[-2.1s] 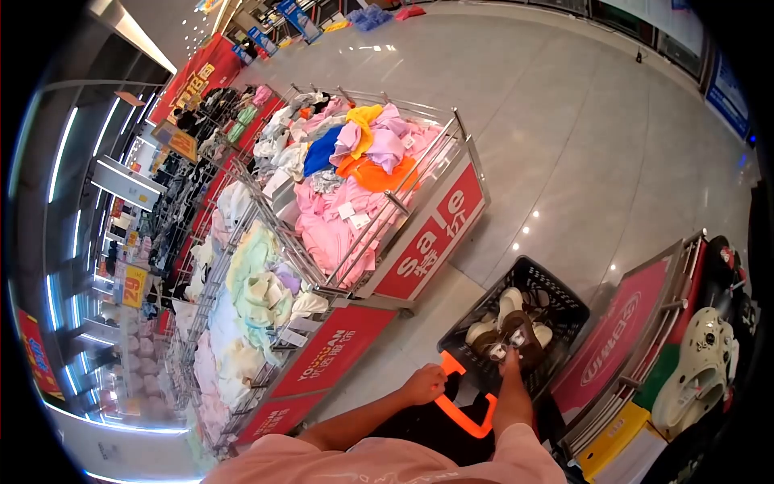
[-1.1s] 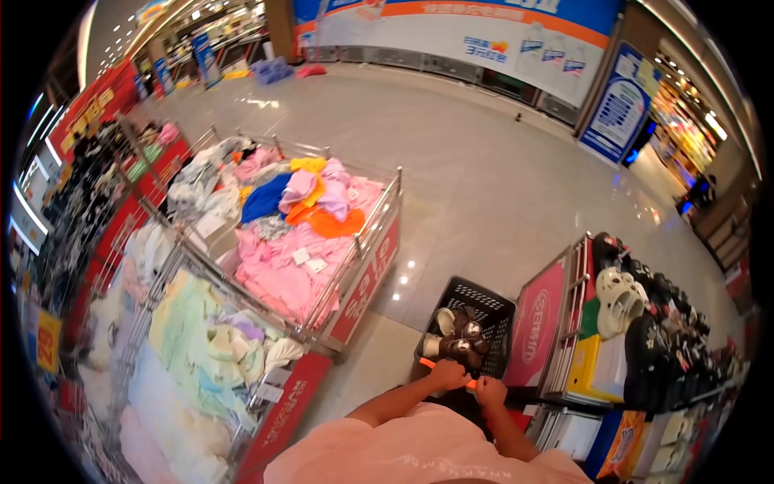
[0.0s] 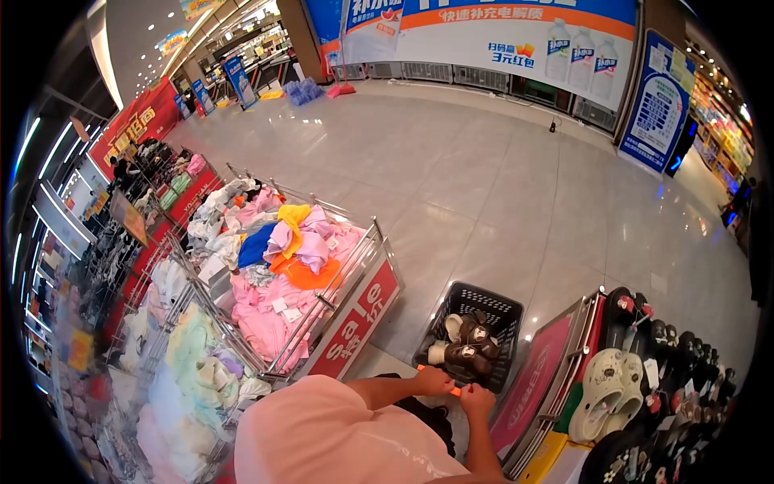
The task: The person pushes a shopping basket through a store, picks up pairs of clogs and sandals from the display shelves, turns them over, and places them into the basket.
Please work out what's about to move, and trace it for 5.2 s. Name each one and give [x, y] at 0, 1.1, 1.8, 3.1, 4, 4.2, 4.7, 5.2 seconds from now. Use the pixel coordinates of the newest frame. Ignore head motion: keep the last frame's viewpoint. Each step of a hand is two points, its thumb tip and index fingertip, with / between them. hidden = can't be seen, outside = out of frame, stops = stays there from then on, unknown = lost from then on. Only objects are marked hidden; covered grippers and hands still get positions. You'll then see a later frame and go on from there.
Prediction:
black shopping basket with orange handle: [470, 339] [505, 246] [548, 224] [602, 196] [653, 218] [659, 219] [669, 235] [688, 256]
pair of brown clogs: [473, 347] [503, 260] [541, 239] [594, 214] [643, 233] [649, 237] [659, 248] [681, 265]
left hand: [453, 384]/[441, 386] [487, 274]/[478, 277] [512, 235]/[505, 235] [581, 196]/[576, 196] [638, 210]/[633, 208] [648, 213]/[643, 213] [657, 225]/[651, 225] [675, 241]/[669, 240]
right hand: [469, 386]/[473, 391] [499, 283]/[501, 291] [522, 241]/[521, 249] [587, 204]/[584, 210] [639, 215]/[635, 220] [647, 222]/[644, 227] [657, 233]/[654, 237] [678, 246]/[675, 250]

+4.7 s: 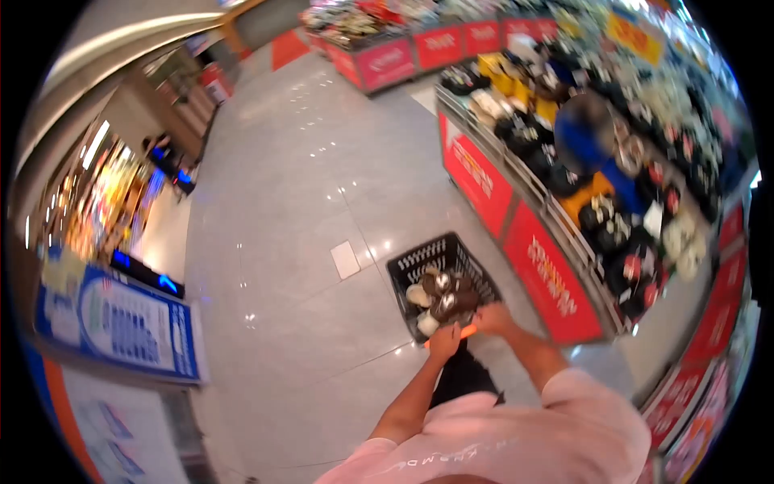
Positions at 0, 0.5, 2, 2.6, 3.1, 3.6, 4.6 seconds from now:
black shopping basket with orange handle: [443, 290] [425, 250] [398, 164] [398, 153] [393, 146] [393, 153] [391, 152]
pair of brown clogs: [451, 296] [439, 239] [403, 147] [408, 137] [399, 127] stops
pair of beige bow sandals: [490, 106] [490, 106] [490, 106] [490, 106] [490, 106] [491, 105] [466, 69]
left hand: [458, 324]/[454, 333] [433, 274]/[432, 284] [382, 165]/[379, 170] [382, 153]/[378, 160] [382, 141]/[382, 148] [381, 152]/[378, 158] [440, 44]/[451, 45]
right hand: [476, 316]/[481, 318] [448, 263]/[455, 265] [395, 156]/[400, 160] [393, 144]/[399, 150] [447, 95]/[448, 98] [479, 103]/[491, 99] [484, 72]/[476, 72]

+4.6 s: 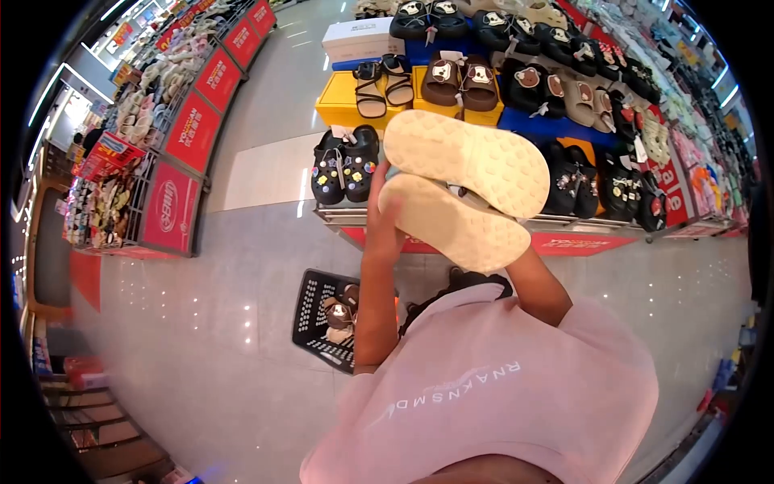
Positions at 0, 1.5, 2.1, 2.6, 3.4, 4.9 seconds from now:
black shopping basket with orange handle: [339, 321] [339, 321] [339, 321] [339, 321] [344, 321] [299, 295]
pair of beige bow sandals: [460, 191] [401, 282] [376, 322] [335, 343] [337, 329] [281, 303]
left hand: [404, 196]/[390, 162] [363, 285]/[383, 271] [348, 334]/[361, 317] [342, 371]/[341, 370] [390, 372]/[388, 371] [315, 336]/[311, 335]
right hand: [478, 165]/[460, 174] [401, 272]/[412, 270] [359, 319]/[367, 313] [328, 359]/[328, 347] [339, 338]/[343, 335] [304, 327]/[315, 324]

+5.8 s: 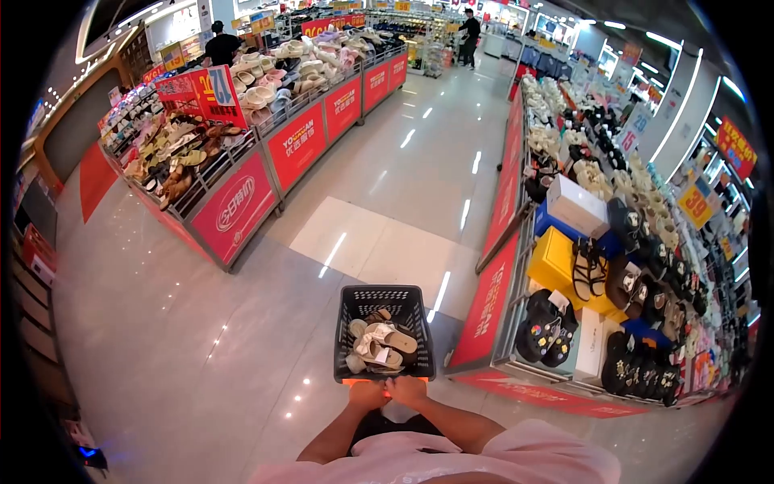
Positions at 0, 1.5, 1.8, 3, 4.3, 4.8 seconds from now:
black shopping basket with orange handle: [383, 335] [398, 259] [403, 249] [429, 188] [458, 151] [466, 145]
pair of beige bow sandals: [385, 346] [419, 247] [415, 231] [438, 163] [458, 125] [478, 122]
left hand: [391, 395]/[381, 390] [386, 276]/[375, 275] [390, 260]/[381, 258] [430, 178]/[422, 180] [451, 135]/[448, 134] [464, 126]/[459, 126]
right hand: [388, 380]/[398, 387] [395, 276]/[395, 278] [395, 260]/[398, 262] [432, 182]/[436, 187] [454, 133]/[458, 138] [469, 125]/[470, 128]

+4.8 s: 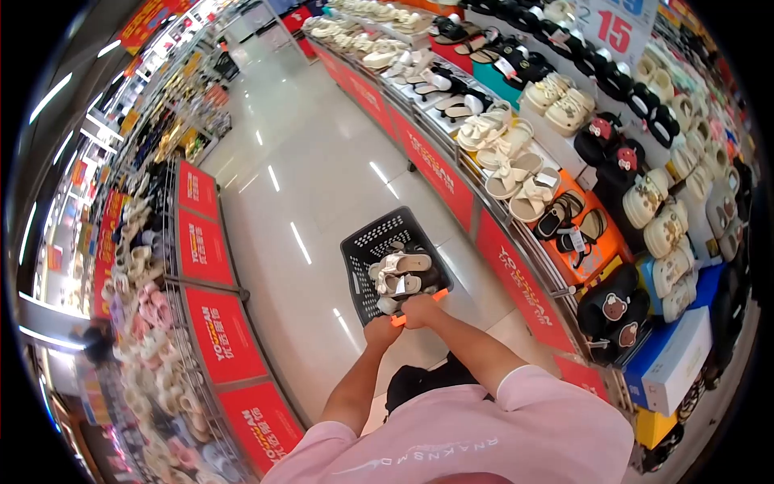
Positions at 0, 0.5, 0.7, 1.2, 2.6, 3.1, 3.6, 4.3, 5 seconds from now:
black shopping basket with orange handle: [394, 266] [383, 244] [382, 234] [371, 206] [351, 167] [343, 157] stops
pair of beige bow sandals: [400, 272] [387, 248] [383, 237] [369, 205] [347, 161] [342, 152] [341, 148] [341, 155] [341, 155]
left hand: [401, 323]/[392, 325] [383, 286]/[374, 288] [373, 265]/[363, 267] [352, 217]/[346, 221] [326, 156]/[325, 160] [320, 141]/[319, 146] [323, 139]/[320, 143] [327, 127]/[323, 126] [447, 10]/[459, 17]
right hand: [412, 322]/[414, 317] [389, 281]/[391, 278] [379, 264]/[382, 261] [357, 214]/[362, 212] [332, 154]/[338, 153] [328, 140]/[332, 140] [329, 107]/[330, 101] [469, 56]/[469, 45] [477, 25]/[486, 30]

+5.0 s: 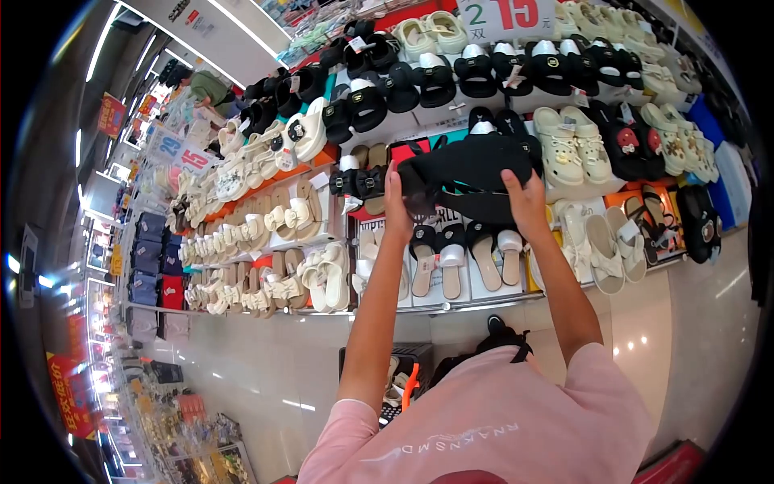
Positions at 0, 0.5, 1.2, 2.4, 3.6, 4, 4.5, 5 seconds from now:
pair of black strappy sandals with tan insoles: [467, 178] [478, 266] [387, 344] [384, 405] [340, 389] [368, 397] [400, 395] [412, 391]
left hand: [390, 174]/[394, 163] [414, 266]/[413, 248] [332, 388]/[313, 367] [334, 432]/[324, 447] [330, 401]/[333, 389] [364, 417]/[357, 406] [384, 402]/[386, 391] [403, 398]/[405, 390]
right hand: [503, 172]/[504, 162] [537, 253]/[525, 241] [441, 340]/[436, 324] [448, 372]/[419, 377] [364, 420]/[360, 385] [405, 440]/[386, 400] [401, 394]/[390, 378] [425, 392]/[407, 373]

